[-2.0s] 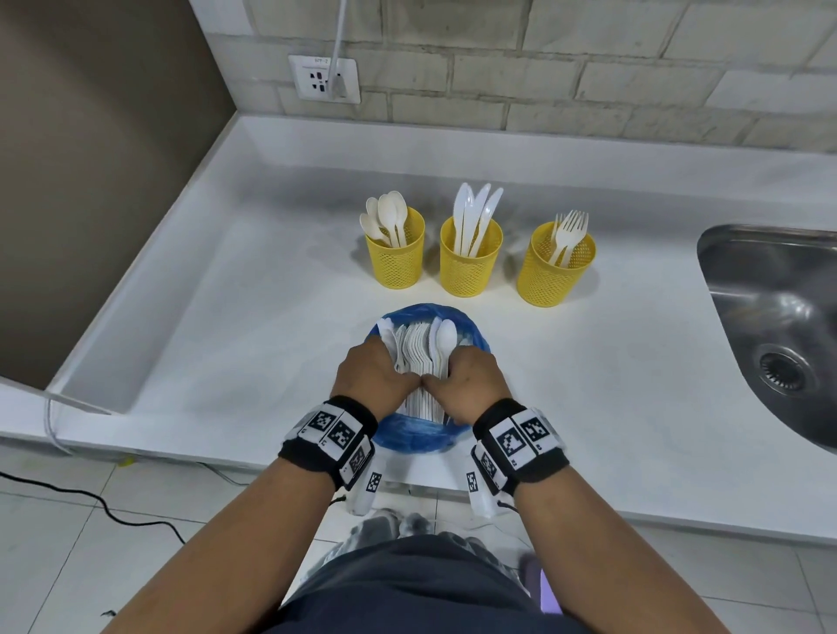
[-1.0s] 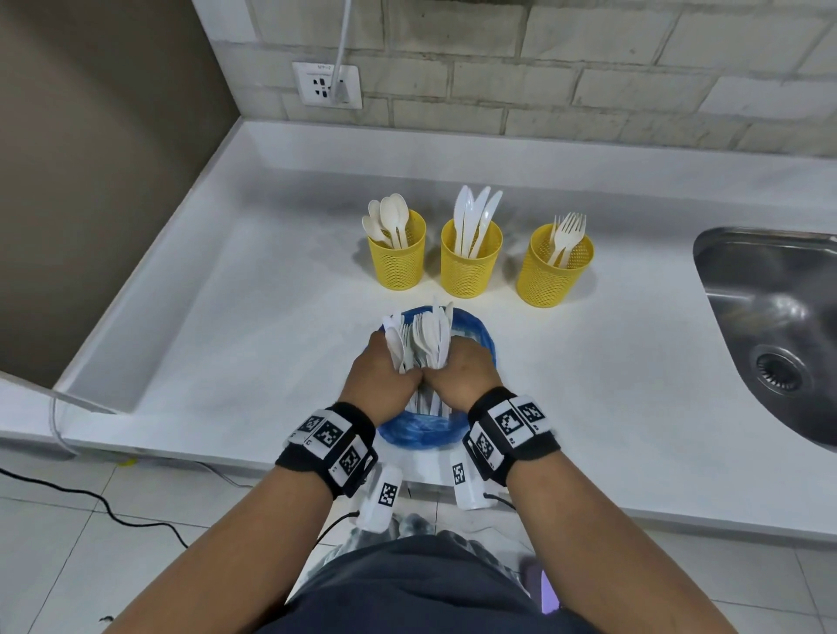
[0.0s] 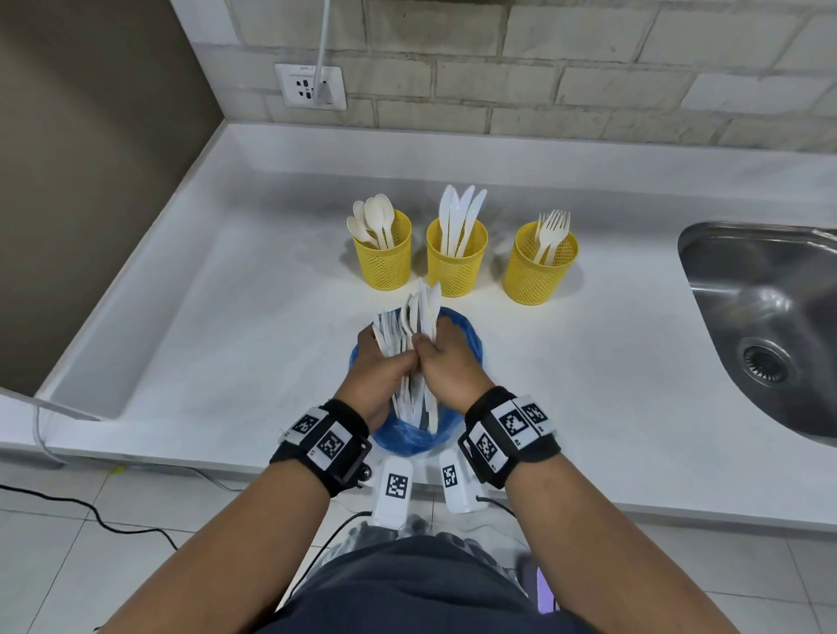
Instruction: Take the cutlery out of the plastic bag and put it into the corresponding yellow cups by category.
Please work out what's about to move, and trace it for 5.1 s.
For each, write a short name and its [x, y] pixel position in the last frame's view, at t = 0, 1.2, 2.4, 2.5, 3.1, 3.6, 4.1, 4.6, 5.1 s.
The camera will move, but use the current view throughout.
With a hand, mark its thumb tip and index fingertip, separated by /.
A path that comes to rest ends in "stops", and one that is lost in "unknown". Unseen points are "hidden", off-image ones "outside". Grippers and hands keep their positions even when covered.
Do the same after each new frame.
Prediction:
bunch of mixed white plastic cutlery: [408, 335] [406, 345] [393, 304] [389, 304] [387, 267] [410, 245] [400, 258] [385, 242] [416, 244]
left hand: [423, 364]/[407, 333] [424, 375]/[419, 336] [423, 331]/[412, 291] [424, 324]/[410, 285] [427, 275]/[414, 252] [432, 270]/[420, 230] [428, 296]/[435, 249] [417, 271]/[415, 237] [445, 270]/[449, 248]
right hand: [420, 334]/[423, 338] [424, 328]/[439, 330] [407, 296]/[403, 252] [385, 270]/[391, 223] [391, 221]/[402, 186] [384, 309]/[407, 243] [363, 327]/[366, 330] [419, 249]/[384, 230] [431, 241]/[388, 224]

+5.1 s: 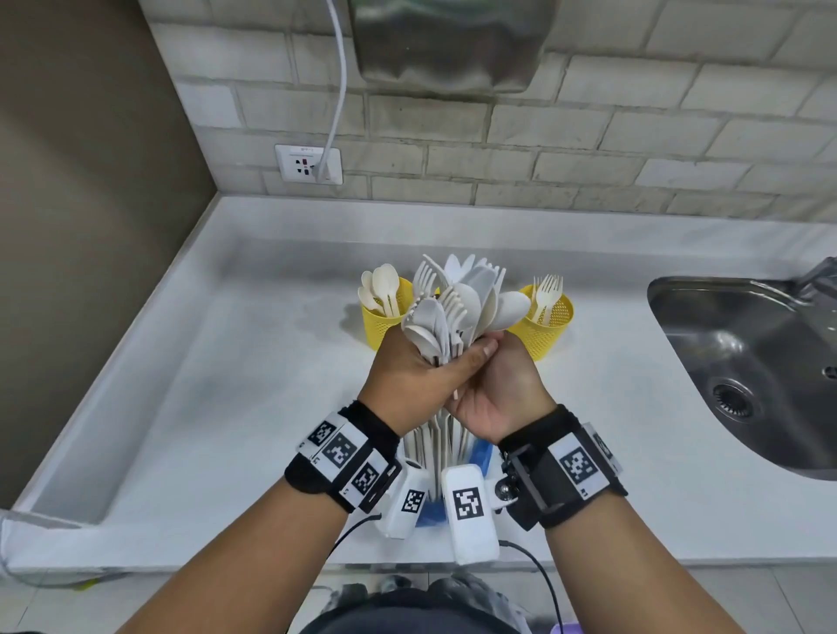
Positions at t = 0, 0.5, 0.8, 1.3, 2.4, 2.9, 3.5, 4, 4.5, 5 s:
bunch of mixed white plastic cutlery: [451, 320] [480, 314] [496, 300] [524, 309] [564, 332] [560, 328] [569, 319] [607, 314] [595, 313] [585, 309]
bunch of white plastic forks: hidden hidden hidden hidden [646, 289] [661, 270] [740, 224] [643, 241] [594, 247] [756, 173]
left hand: [485, 344]/[484, 323] [496, 332]/[487, 314] [532, 324]/[520, 308] [568, 334]/[553, 309] [587, 344]/[589, 332] [589, 341]/[573, 325] [609, 341]/[600, 321] [657, 349]/[648, 326] [644, 349]/[635, 323] [620, 343]/[617, 342]
right hand: [463, 316]/[422, 302] [545, 312]/[533, 285] [565, 330]/[557, 293] [613, 326]/[601, 304] [657, 293]/[650, 293] [667, 275]/[655, 284] [753, 197]/[732, 197] [646, 267]/[630, 256] [603, 280]/[591, 298] [768, 151]/[764, 151]

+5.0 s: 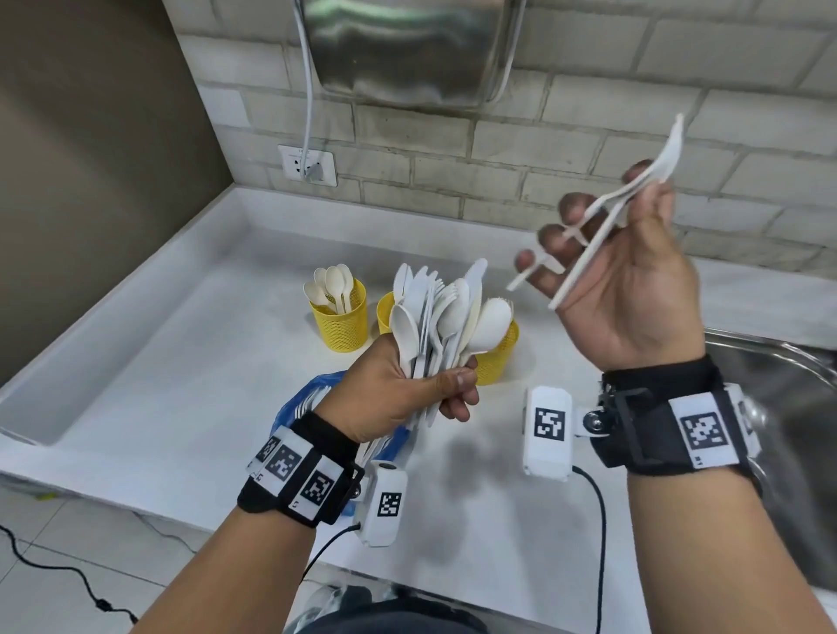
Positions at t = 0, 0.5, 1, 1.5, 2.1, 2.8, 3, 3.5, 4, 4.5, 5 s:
bunch of mixed white plastic cutlery: [439, 329] [416, 308] [379, 306] [332, 291] [292, 299] [282, 317] [285, 317] [305, 324] [311, 333] [309, 331] [317, 341]
bunch of white plastic forks: [617, 207] [526, 255] [407, 282] [377, 250] [339, 243] [403, 257] [421, 252] [334, 243] [308, 278] [321, 275] [320, 268]
left hand: [469, 370]/[469, 369] [440, 337]/[446, 338] [398, 342]/[410, 339] [355, 322]/[353, 338] [308, 333]/[303, 330] [294, 349]/[285, 327] [293, 349]/[292, 321] [277, 348]/[285, 309] [282, 357]/[289, 327] [281, 353]/[286, 326] [284, 360]/[295, 329]
right hand: [634, 184]/[618, 183] [515, 283]/[499, 272] [396, 317]/[399, 331] [350, 283]/[344, 286] [306, 269]/[307, 274] [386, 247]/[387, 225] [403, 255]/[392, 258] [289, 249]/[297, 290] [303, 311]/[322, 334] [302, 298]/[314, 328] [298, 302]/[299, 315]

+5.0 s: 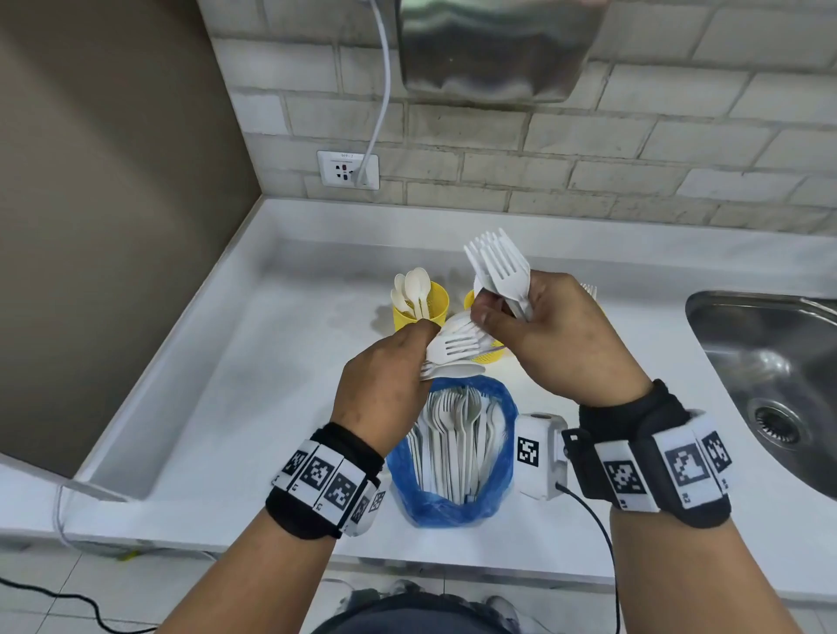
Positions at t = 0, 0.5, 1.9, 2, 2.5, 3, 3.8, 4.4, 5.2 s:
bunch of mixed white plastic cutlery: [456, 346] [456, 347] [480, 341] [489, 341] [541, 326] [561, 338] [568, 321] [573, 319] [558, 355]
bunch of white plastic forks: [504, 272] [533, 265] [704, 276] [726, 266] [656, 249] [631, 284] [744, 234] [731, 291] [650, 317]
left hand: [422, 371]/[432, 337] [429, 367]/[436, 332] [468, 367]/[467, 333] [475, 366]/[476, 332] [517, 351]/[522, 320] [544, 350]/[545, 325] [574, 340]/[560, 320] [603, 317]/[601, 333] [582, 333]/[600, 329]
right hand: [478, 308]/[484, 321] [490, 307]/[511, 322] [710, 248]/[659, 246] [730, 240]/[691, 247] [614, 268]/[643, 305] [609, 308]/[647, 329] [683, 243]/[696, 272] [721, 254]/[711, 271] [611, 313]/[602, 316]

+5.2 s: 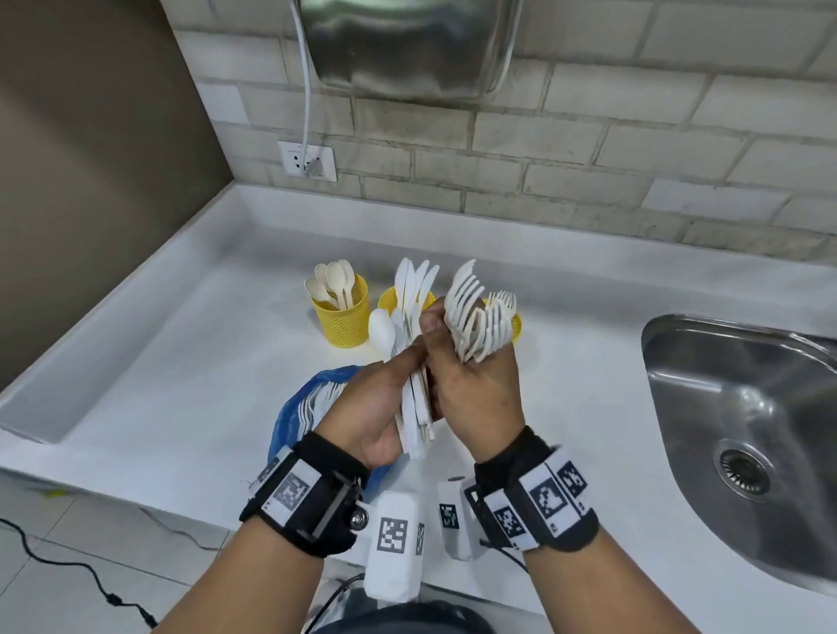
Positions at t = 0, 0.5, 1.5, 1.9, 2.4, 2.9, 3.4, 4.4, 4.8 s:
bunch of mixed white plastic cutlery: [407, 356] [415, 346] [391, 305] [386, 299] [397, 301] [416, 296] [449, 318] [453, 332] [453, 342]
bunch of white plastic forks: [476, 324] [561, 300] [518, 279] [504, 286] [490, 300] [492, 306] stops
left hand: [430, 336]/[461, 335] [438, 339]/[452, 351] [410, 312]/[409, 330] [406, 307]/[403, 331] [418, 312]/[415, 336] [432, 312]/[436, 338] [455, 346]/[455, 361] [464, 360]/[462, 360] [462, 367]/[463, 364]
right hand: [428, 315]/[428, 319] [509, 284]/[501, 349] [499, 280]/[502, 311] [485, 291]/[491, 310] [467, 298]/[502, 279] [486, 276]/[480, 260] [494, 269]/[481, 273] [510, 260]/[501, 263] [500, 285]/[488, 299]

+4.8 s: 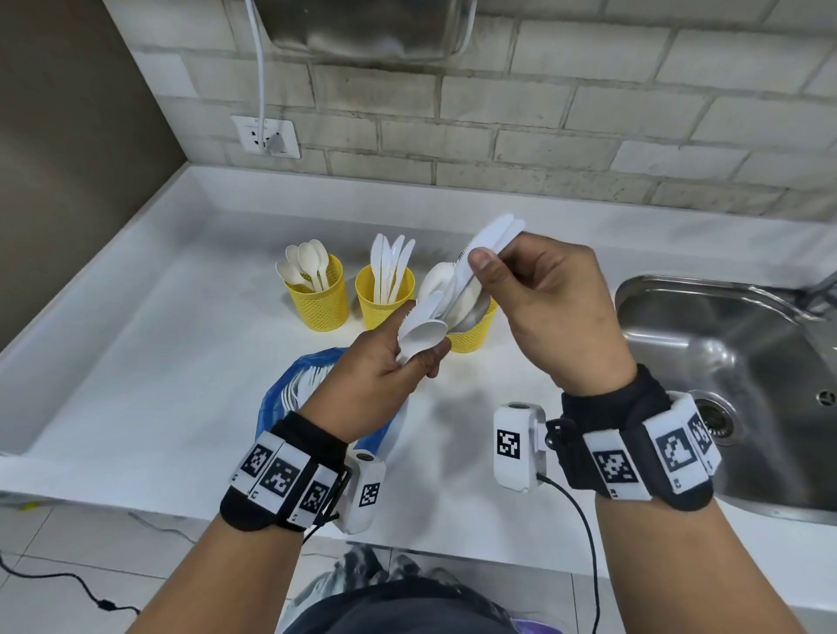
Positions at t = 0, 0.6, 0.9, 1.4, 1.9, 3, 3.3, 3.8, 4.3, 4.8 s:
bunch of mixed white plastic cutlery: [437, 314] [435, 327] [438, 324] [439, 320] [443, 307] [440, 313] [449, 311] [457, 307] [412, 295] [415, 290]
bunch of white plastic knives: [479, 252] [649, 200] [611, 205] [550, 239] [653, 225] [524, 165] [515, 196] [577, 168] [670, 141] [573, 216]
left hand: [447, 338]/[448, 335] [442, 349]/[451, 344] [450, 344]/[455, 335] [453, 333]/[456, 333] [456, 322]/[446, 350] [459, 329]/[484, 349] [464, 329]/[485, 350] [470, 326]/[488, 347] [435, 290]/[445, 320] [442, 290]/[455, 318]
right hand: [481, 251]/[470, 267] [688, 172]/[638, 189] [569, 218]/[558, 251] [505, 262]/[507, 272] [644, 211]/[611, 226] [492, 222]/[490, 231] [477, 252]/[485, 267] [544, 180]/[528, 192] [627, 133]/[583, 182] [512, 217]/[505, 274]

